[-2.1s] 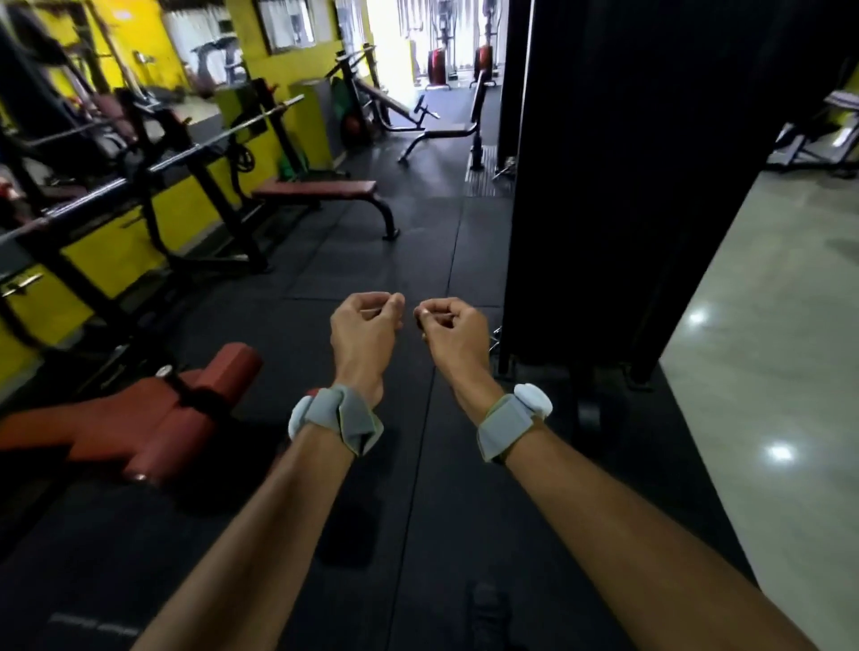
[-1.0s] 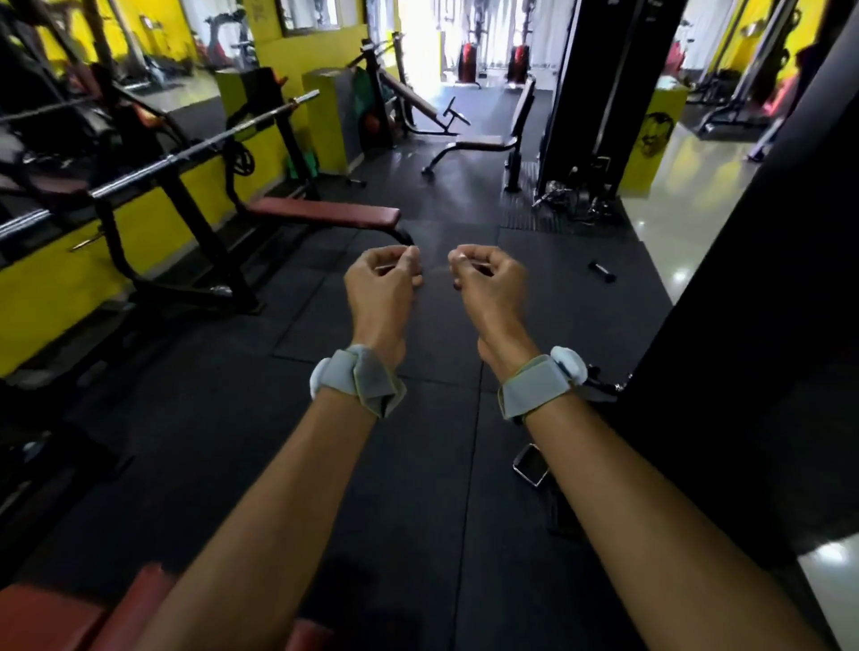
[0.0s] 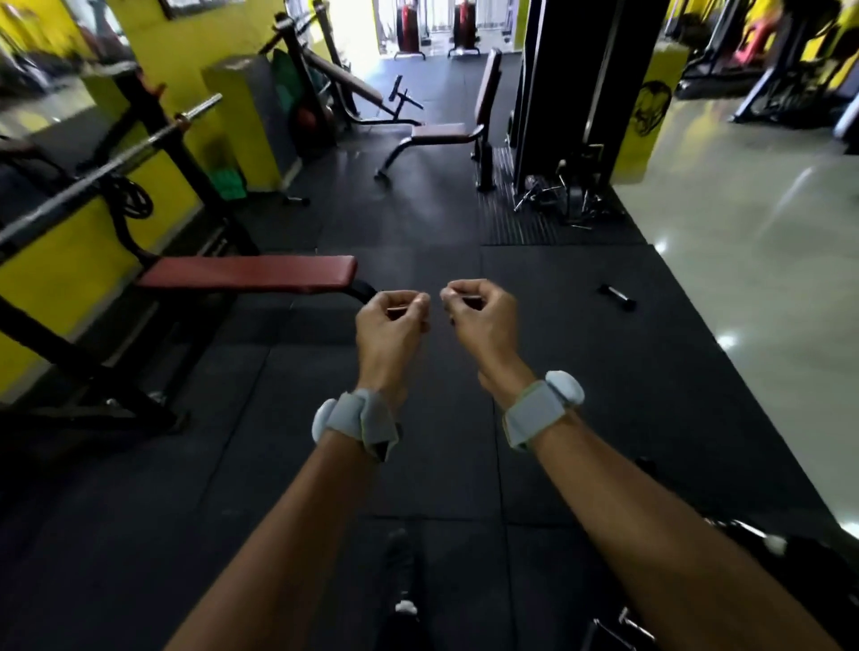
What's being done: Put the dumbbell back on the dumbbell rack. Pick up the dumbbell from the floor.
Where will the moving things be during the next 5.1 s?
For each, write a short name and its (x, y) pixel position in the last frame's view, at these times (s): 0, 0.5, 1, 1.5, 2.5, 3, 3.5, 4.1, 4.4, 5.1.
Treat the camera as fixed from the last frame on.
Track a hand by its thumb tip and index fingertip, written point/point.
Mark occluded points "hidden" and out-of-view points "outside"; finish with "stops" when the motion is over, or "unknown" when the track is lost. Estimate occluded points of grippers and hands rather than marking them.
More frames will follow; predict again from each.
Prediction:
small black hex dumbbell with chrome handle: (617, 297) (617, 297) (617, 297) (617, 297) (617, 297) (617, 297) (617, 297) (617, 297) (615, 298) (623, 268)
left hand: (425, 297)/(424, 301) (457, 169)/(457, 177) (521, 125)/(519, 131) (564, 96)/(564, 100) (627, 130)/(626, 132) (643, 144)/(640, 146) (647, 181)/(646, 183) (627, 258)/(627, 259) (617, 282)/(618, 282) (621, 252)/(622, 254)
right hand: (447, 293)/(449, 292) (475, 179)/(480, 181) (536, 134)/(537, 133) (569, 111)/(571, 111) (633, 136)/(636, 137) (652, 152)/(654, 155) (654, 188)/(656, 190) (631, 263)/(634, 263) (622, 284)/(625, 285) (630, 255)/(631, 256)

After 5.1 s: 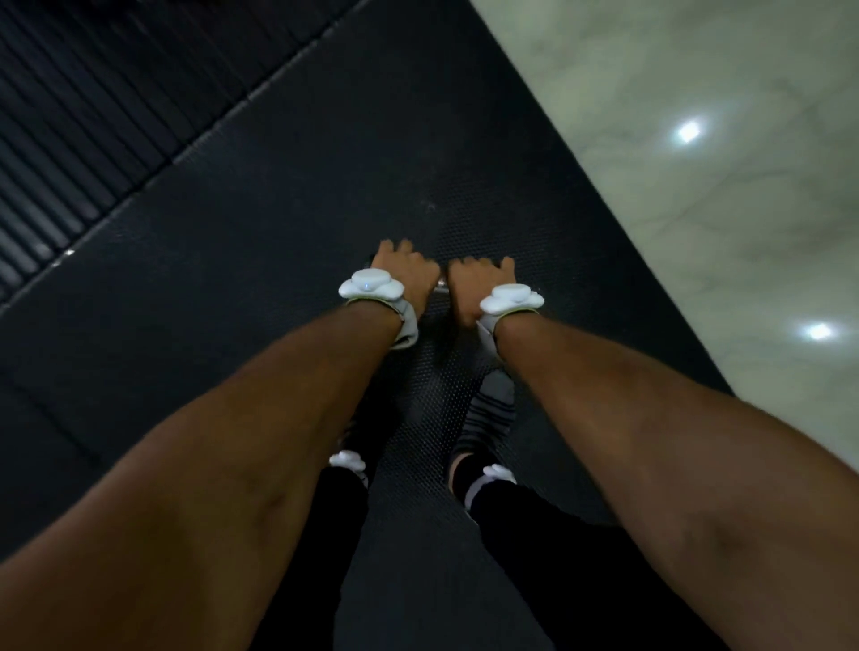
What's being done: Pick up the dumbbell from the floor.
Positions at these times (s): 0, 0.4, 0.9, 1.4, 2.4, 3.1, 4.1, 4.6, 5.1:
left hand: (421, 292)/(421, 279) (350, 317)/(356, 269) unknown
right hand: (457, 300)/(456, 277) (468, 341)/(460, 275) unknown

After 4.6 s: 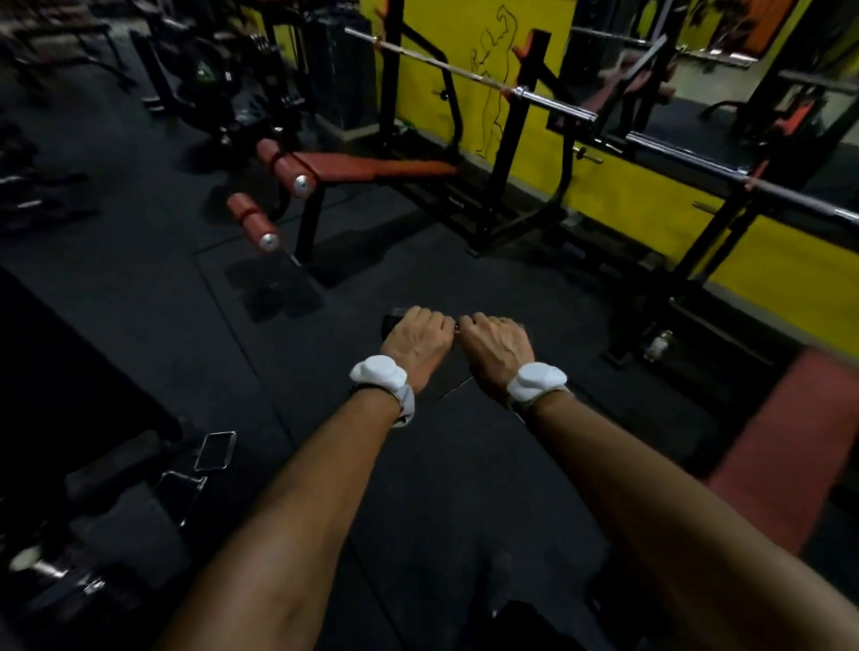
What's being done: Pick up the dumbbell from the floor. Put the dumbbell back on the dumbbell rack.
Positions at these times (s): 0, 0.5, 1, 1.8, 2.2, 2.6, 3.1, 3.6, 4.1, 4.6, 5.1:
small black hex dumbbell with chrome handle: (456, 328) (398, 236) (335, 209) (226, 140) (162, 136) (88, 126) (20, 101) outside outside outside outside
left hand: (426, 349)/(435, 340) (386, 246)/(385, 239) (319, 225)/(323, 217) (221, 144)/(219, 147) (155, 145)/(154, 143) (80, 131)/(80, 133) (7, 103)/(10, 104) outside outside outside outside
right hand: (475, 346)/(467, 342) (411, 242)/(405, 239) (349, 211)/(341, 215) (237, 147)/(234, 149) (175, 136)/(172, 141) (99, 126)/(98, 130) (36, 107)/(32, 108) outside outside outside outside

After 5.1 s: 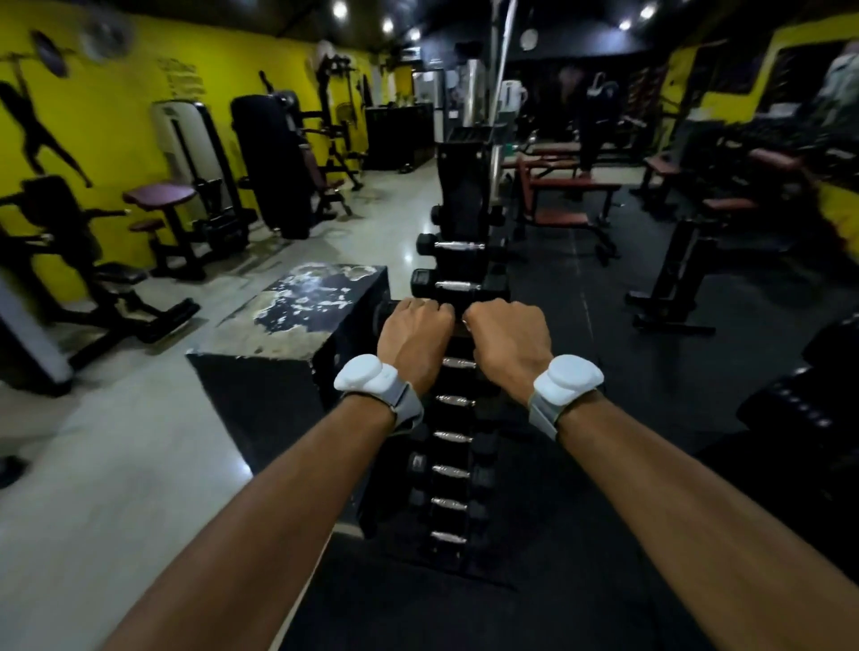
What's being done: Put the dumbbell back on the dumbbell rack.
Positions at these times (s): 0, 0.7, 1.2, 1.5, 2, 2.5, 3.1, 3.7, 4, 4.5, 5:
small black hex dumbbell with chrome handle: (459, 322) (437, 195) (449, 168) (444, 166) (447, 173) (450, 174) (445, 173) (427, 168) (427, 168) hidden hidden
left hand: (438, 329)/(441, 317) (439, 224)/(447, 219) (440, 203)/(448, 192) (445, 193)/(448, 192) (447, 207)/(451, 202) (447, 208)/(451, 199) (446, 210)/(449, 204) (449, 196)/(456, 195) (483, 193)/(493, 186) (714, 241)/(725, 229) outside
right hand: (486, 328)/(475, 328) (470, 223)/(466, 223) (473, 192)/(466, 190) (472, 192)/(468, 191) (473, 200)/(470, 198) (473, 211)/(472, 203) (474, 212)/(473, 208) (468, 208)/(470, 202) (500, 209)/(505, 198) (742, 263)/(744, 261) outside

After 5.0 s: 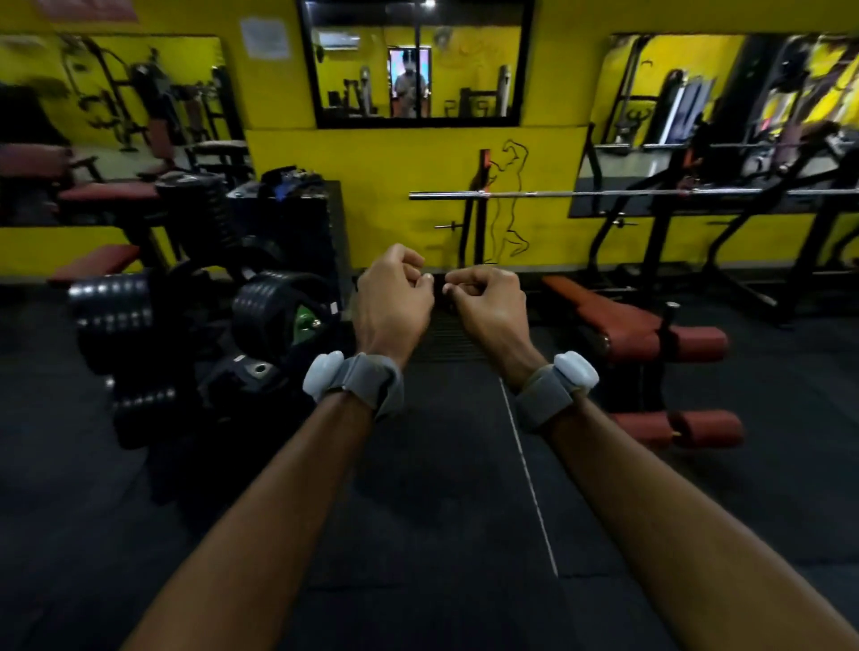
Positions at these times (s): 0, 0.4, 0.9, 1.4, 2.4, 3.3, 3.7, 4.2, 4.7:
left hand: (431, 274)/(423, 263) (540, 233)/(535, 226) (670, 221)/(669, 217) outside outside outside outside outside outside
right hand: (446, 287)/(446, 284) (541, 254)/(541, 251) (673, 246)/(672, 241) outside outside outside outside outside outside

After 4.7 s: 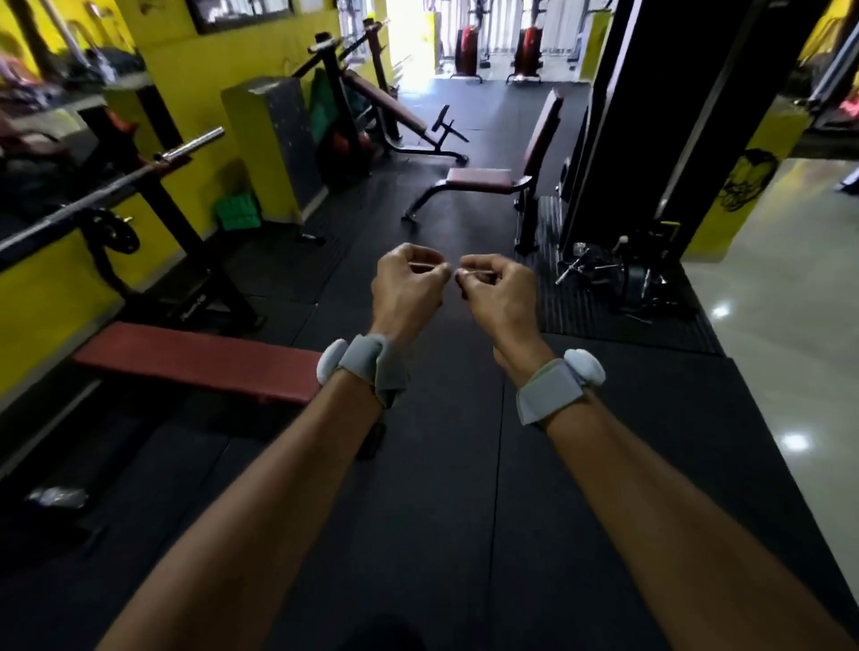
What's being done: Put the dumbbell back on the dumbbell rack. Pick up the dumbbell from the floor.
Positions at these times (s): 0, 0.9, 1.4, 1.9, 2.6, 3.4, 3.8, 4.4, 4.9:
left hand: (448, 269)/(443, 266) (436, 138)/(434, 139) (416, 119)/(415, 119) (378, 108)/(377, 107) (339, 101)/(338, 100) (295, 113)/(295, 112) (282, 141)/(284, 140) (296, 198)/(298, 205) (307, 229)/(308, 239)
right hand: (458, 277)/(460, 267) (449, 142)/(450, 138) (421, 118)/(421, 116) (385, 104)/(385, 103) (344, 99)/(344, 98) (300, 105)/(299, 106) (290, 130)/(289, 131) (300, 190)/(299, 192) (304, 224)/(310, 225)

